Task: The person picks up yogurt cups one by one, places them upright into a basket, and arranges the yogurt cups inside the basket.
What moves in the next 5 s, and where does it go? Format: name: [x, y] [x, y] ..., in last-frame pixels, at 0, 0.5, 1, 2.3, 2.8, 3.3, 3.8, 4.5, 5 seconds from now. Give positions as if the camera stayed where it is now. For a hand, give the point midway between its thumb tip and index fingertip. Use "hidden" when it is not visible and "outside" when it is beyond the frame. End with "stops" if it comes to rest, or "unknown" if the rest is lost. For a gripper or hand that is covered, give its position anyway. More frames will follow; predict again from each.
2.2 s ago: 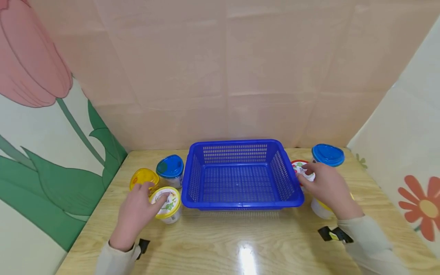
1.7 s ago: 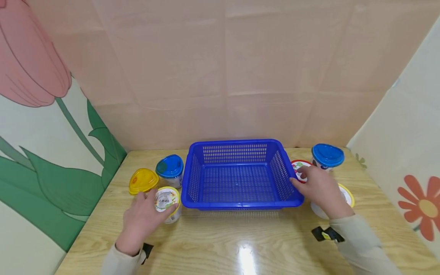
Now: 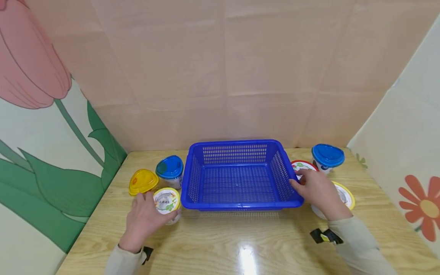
white yogurt cup with round yellow-rimmed lid: [167, 204] [167, 204] [163, 202] [166, 168] [176, 153] [184, 146] [194, 145] [204, 147] [210, 153]
left hand: [173, 204] [172, 204] [168, 204] [172, 170] [181, 155] [191, 147] [200, 145] [210, 144] [217, 149]

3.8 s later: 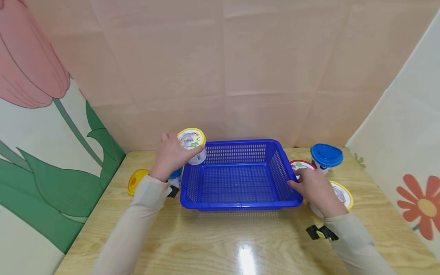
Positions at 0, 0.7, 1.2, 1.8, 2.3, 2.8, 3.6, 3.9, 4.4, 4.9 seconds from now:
white yogurt cup with round yellow-rimmed lid: [192, 144] [203, 146] [209, 152] [210, 157] [210, 159] [210, 162] stops
left hand: [199, 144] [209, 144] [216, 149] [216, 153] [217, 157] [217, 158] stops

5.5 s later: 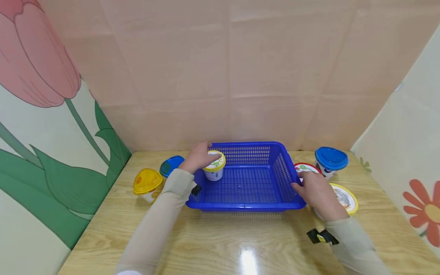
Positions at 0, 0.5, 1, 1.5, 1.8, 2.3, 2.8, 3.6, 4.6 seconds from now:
left hand: [224, 150] [216, 156] [200, 165] [175, 173] [161, 177] [153, 179] stops

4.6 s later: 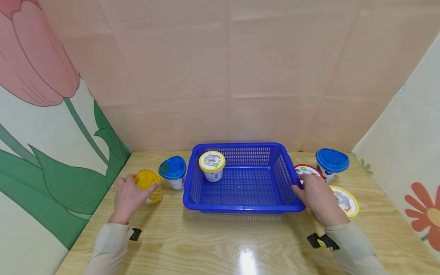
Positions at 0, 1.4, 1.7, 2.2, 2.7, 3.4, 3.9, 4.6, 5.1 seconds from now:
yogurt cup with triangular yellow lid: [148, 186] [149, 179] [151, 178] [155, 174] [161, 172] [172, 169] [181, 168] [189, 167] [196, 170]
left hand: [154, 180] [155, 173] [157, 172] [161, 168] [167, 167] [178, 164] [188, 162] [196, 161] [203, 163]

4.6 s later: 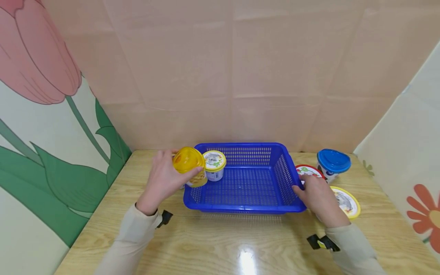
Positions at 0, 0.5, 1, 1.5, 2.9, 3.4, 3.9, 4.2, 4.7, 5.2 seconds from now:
yogurt cup with triangular yellow lid: [190, 166] [197, 169] [200, 172] [204, 177] [211, 183] stops
left hand: [197, 161] [204, 163] [207, 167] [211, 171] [219, 179] stops

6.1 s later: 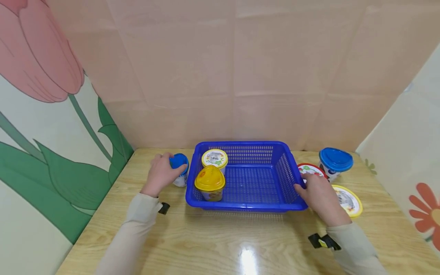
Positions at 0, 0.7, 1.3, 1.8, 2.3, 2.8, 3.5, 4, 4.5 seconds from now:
yogurt cup with triangular blue lid: [178, 169] [178, 169] [178, 169] [178, 168] [177, 167] [176, 165] [176, 158] [178, 153] [179, 149]
left hand: [187, 161] [183, 163] [184, 164] [184, 163] [183, 162] [181, 159] [181, 152] [183, 148] [185, 144]

